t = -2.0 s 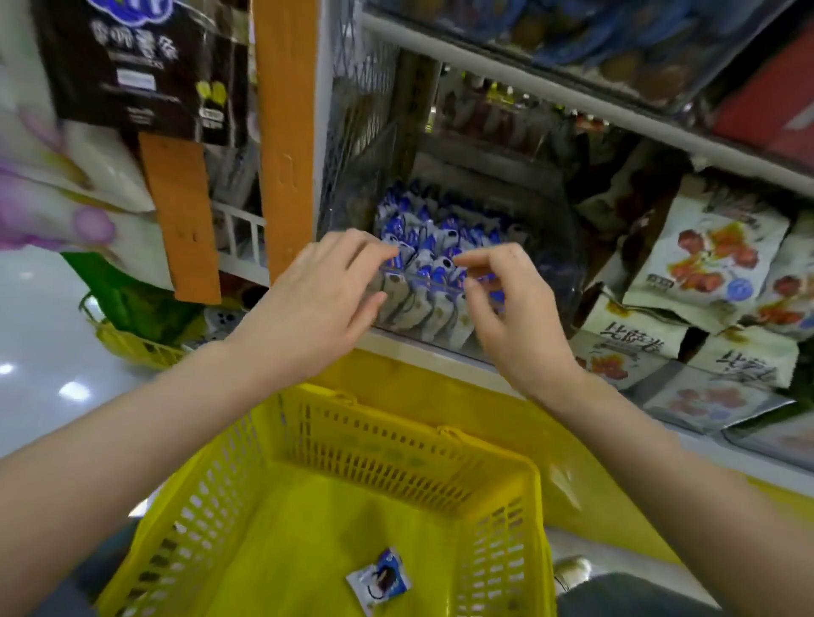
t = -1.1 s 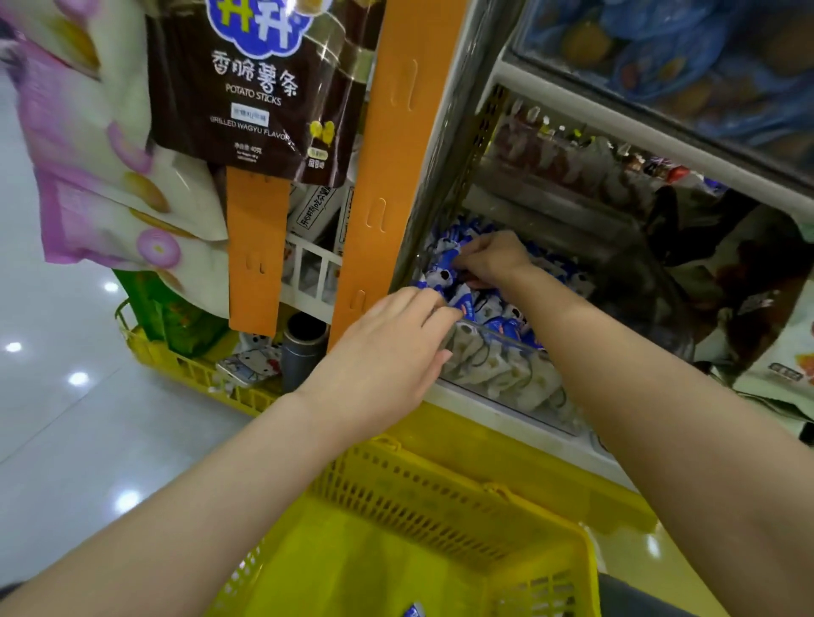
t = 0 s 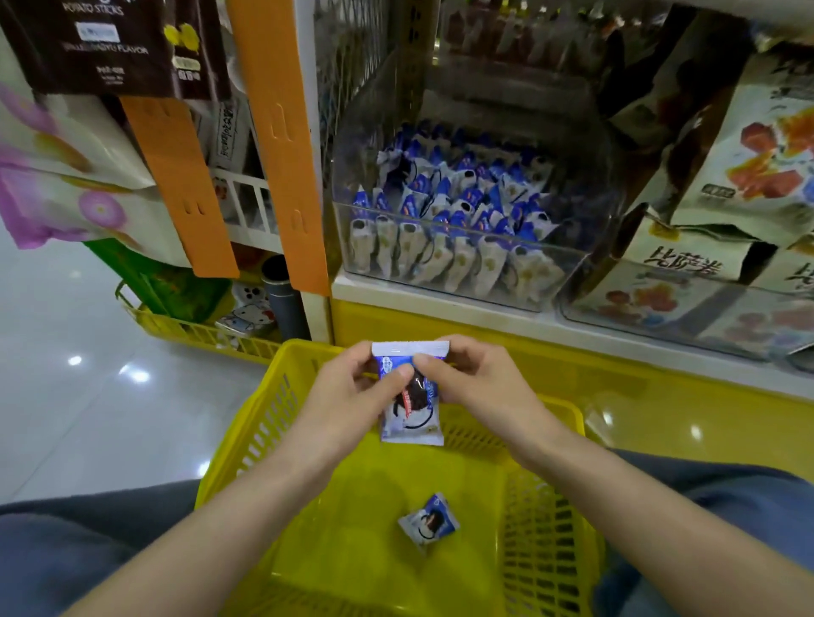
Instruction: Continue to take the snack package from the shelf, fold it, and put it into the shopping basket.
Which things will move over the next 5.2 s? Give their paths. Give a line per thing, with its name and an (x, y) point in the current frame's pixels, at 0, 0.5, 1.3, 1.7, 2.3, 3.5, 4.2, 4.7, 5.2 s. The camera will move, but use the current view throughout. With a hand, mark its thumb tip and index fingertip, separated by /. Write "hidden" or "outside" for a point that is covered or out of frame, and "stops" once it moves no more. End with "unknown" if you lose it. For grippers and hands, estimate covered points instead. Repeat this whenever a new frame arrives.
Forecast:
blue and white cookie packet: (411, 393) (405, 404) (401, 405) (397, 413) (409, 391) (387, 383) (400, 373) (409, 408) (421, 376)
left hand: (409, 364)/(416, 355) (402, 356)/(409, 375) (394, 364)/(395, 387) (399, 369)/(395, 394) (424, 393)/(412, 357) (387, 362)/(376, 346) (379, 344)/(392, 351) (406, 359)/(408, 375) (428, 382)/(423, 365)
right hand: (409, 357)/(407, 358) (405, 369)/(409, 368) (396, 373)/(394, 367) (402, 374)/(403, 378) (419, 346)/(416, 360) (405, 387)/(391, 366) (412, 355)/(404, 364) (396, 387)/(406, 379) (446, 334)/(443, 345)

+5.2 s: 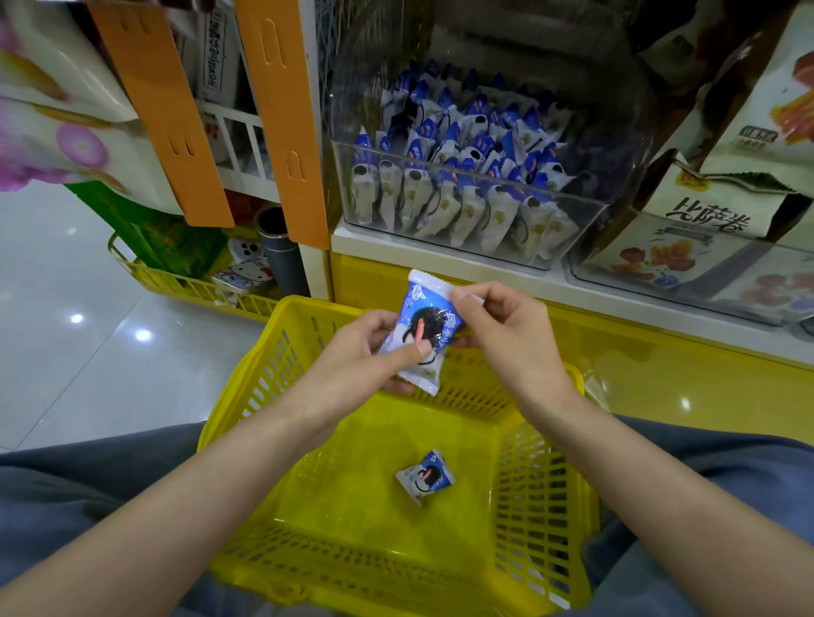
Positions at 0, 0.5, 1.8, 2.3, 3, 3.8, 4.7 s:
blue and white cookie packet: (424, 332) (418, 299) (323, 194) (363, 199) (388, 130) (398, 112) hidden
blue and white cookie packet: hidden hidden (400, 109) (338, 229) (319, 225) (327, 211) (364, 260)
left hand: (431, 338)/(426, 322) (423, 293)/(425, 281) (318, 180)/(324, 176) (309, 169)/(375, 184) (320, 189)/(334, 191) (314, 178)/(328, 180) (359, 214)/(376, 210)
right hand: (451, 289)/(448, 300) (424, 297)/(428, 266) (402, 109)/(414, 100) (372, 171)/(366, 162) (397, 104)/(393, 113) (390, 90)/(414, 96) (362, 215)/(356, 207)

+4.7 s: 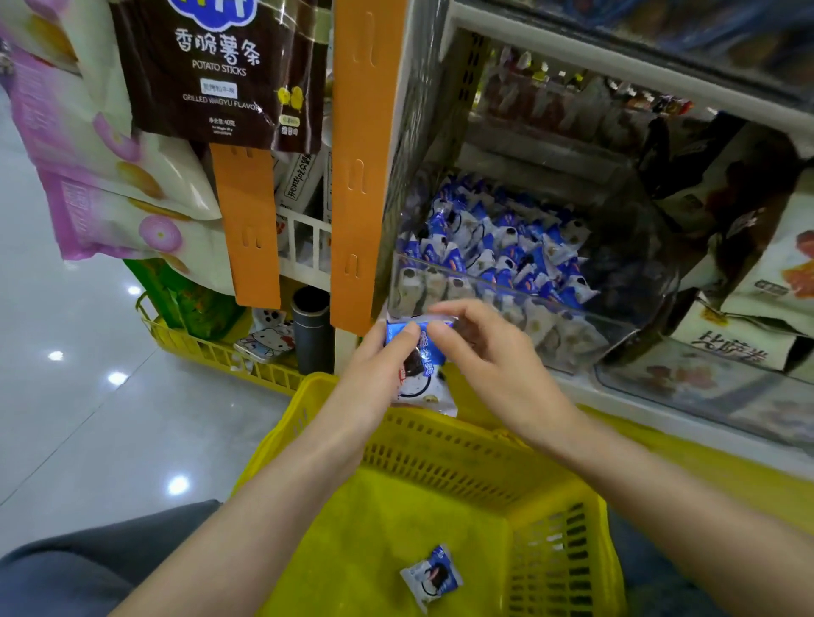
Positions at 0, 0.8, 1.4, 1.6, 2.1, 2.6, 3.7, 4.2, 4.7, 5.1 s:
blue and white cookie packet: (420, 364) (444, 428) (462, 397) (462, 371) (454, 407) (449, 429) (451, 380) (461, 390) (467, 393) (455, 400)
left hand: (418, 321)/(430, 316) (436, 374)/(430, 400) (468, 396)/(452, 380) (444, 371)/(434, 353) (448, 380)/(445, 374) (454, 386)/(460, 397) (434, 369)/(449, 361) (462, 398)/(454, 369) (443, 400)/(459, 390) (438, 386)/(430, 378)
right hand: (424, 326)/(418, 317) (450, 398)/(447, 395) (486, 365)/(485, 375) (491, 367)/(488, 374) (445, 413)/(449, 381) (454, 394)/(460, 395) (467, 383)/(464, 357) (464, 386)/(463, 384) (449, 401)/(472, 380) (433, 415)/(448, 385)

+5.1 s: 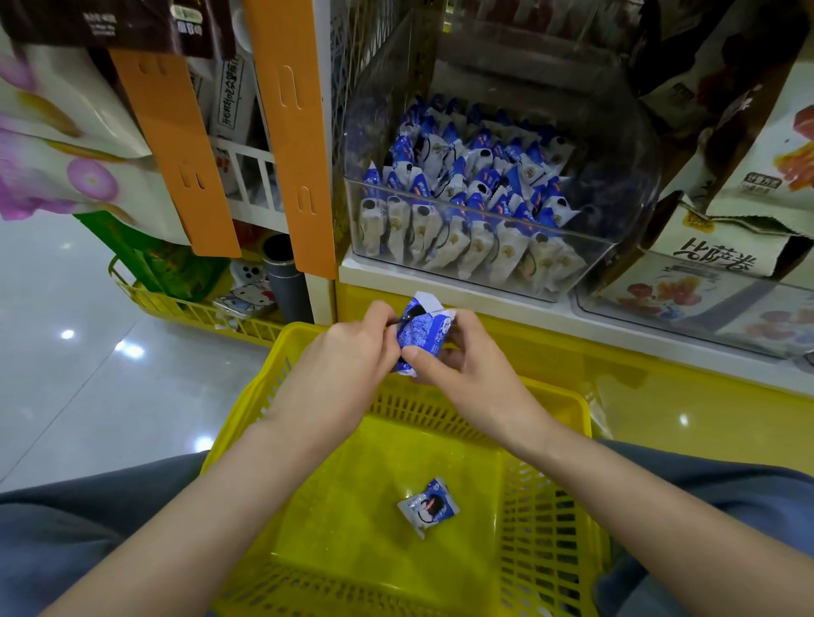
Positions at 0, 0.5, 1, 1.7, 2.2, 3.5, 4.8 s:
blue and white cookie packet: (422, 335) (409, 358) (423, 335) (398, 316) (402, 285) (348, 190) (451, 132)
blue and white cookie packet: hidden hidden hidden hidden hidden (456, 145) (343, 229)
left hand: (401, 320)/(396, 314) (394, 316)/(383, 329) (397, 328)/(412, 306) (382, 294)/(399, 289) (395, 274)/(407, 273) (335, 185)/(341, 173) (350, 197)/(362, 189)
right hand: (399, 351)/(416, 320) (389, 375)/(397, 339) (401, 346)/(419, 314) (405, 340)/(407, 331) (406, 315)/(408, 292) (457, 130)/(465, 120) (451, 126)/(456, 130)

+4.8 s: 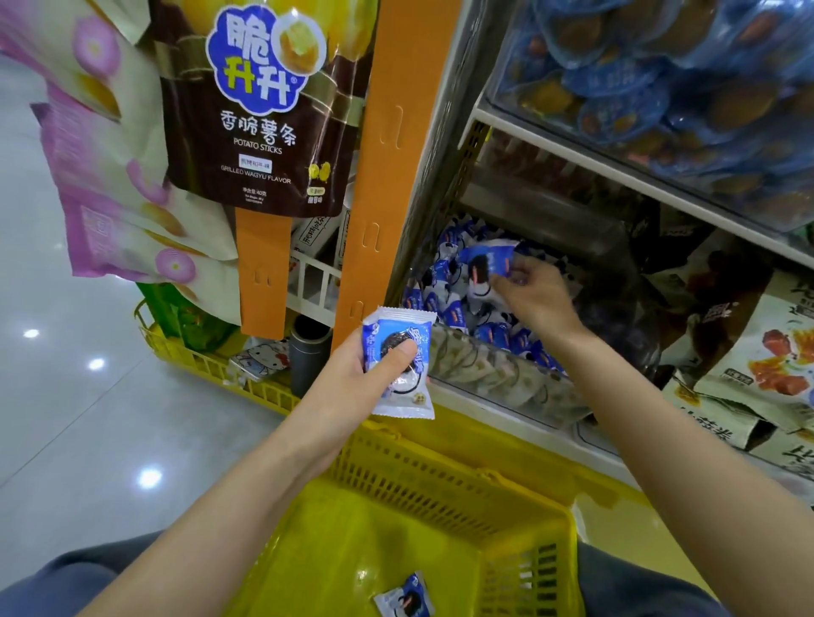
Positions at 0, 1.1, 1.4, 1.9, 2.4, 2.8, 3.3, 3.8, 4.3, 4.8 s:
blue and white cookie packet: (399, 361) (421, 384) (427, 431) (435, 458) (446, 416) (438, 461) (444, 486) (443, 449) (431, 446) (429, 444)
left hand: (414, 342)/(417, 326) (428, 369)/(429, 348) (433, 386)/(435, 396) (439, 403)/(438, 425) (431, 402)/(431, 393) (436, 424)/(442, 436) (449, 439)/(447, 451) (454, 442)/(448, 421) (444, 430)/(446, 424) (435, 422)/(429, 420)
right hand: (489, 270)/(491, 270) (453, 322)/(444, 316) (441, 403)/(444, 409) (443, 418)/(445, 419) (459, 439)/(459, 423) (428, 470)/(442, 428) (451, 448)/(453, 450) (456, 431)/(451, 419) (442, 448)/(434, 425) (447, 442)/(444, 421)

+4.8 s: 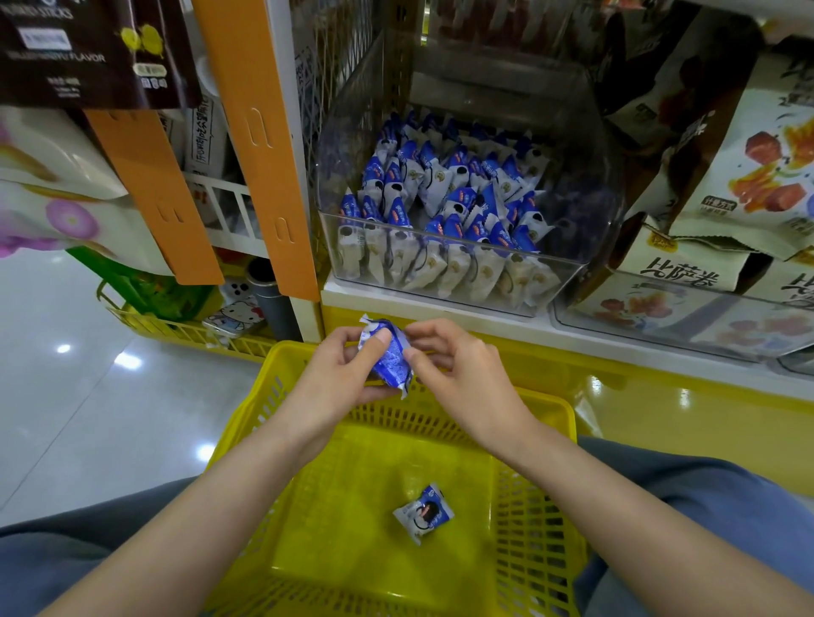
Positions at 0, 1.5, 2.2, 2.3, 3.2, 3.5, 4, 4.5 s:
blue and white cookie packet: (387, 355) (398, 334) (366, 274) (363, 266) (351, 260) (353, 255) (359, 243) (379, 260)
blue and white cookie packet: hidden hidden hidden hidden (440, 196) (454, 177) (401, 238) (360, 292)
left hand: (386, 330)/(387, 332) (393, 334)/(385, 313) (358, 271)/(355, 249) (354, 264)/(354, 243) (344, 252)/(344, 233) (344, 248)/(346, 231) (330, 241)/(358, 225) (362, 271)/(375, 256)
right hand: (404, 349)/(400, 329) (417, 328)/(412, 318) (454, 191)/(455, 167) (460, 162)/(454, 150) (435, 187)/(450, 195) (468, 144)/(461, 149) (402, 215)/(394, 216) (379, 241)/(373, 236)

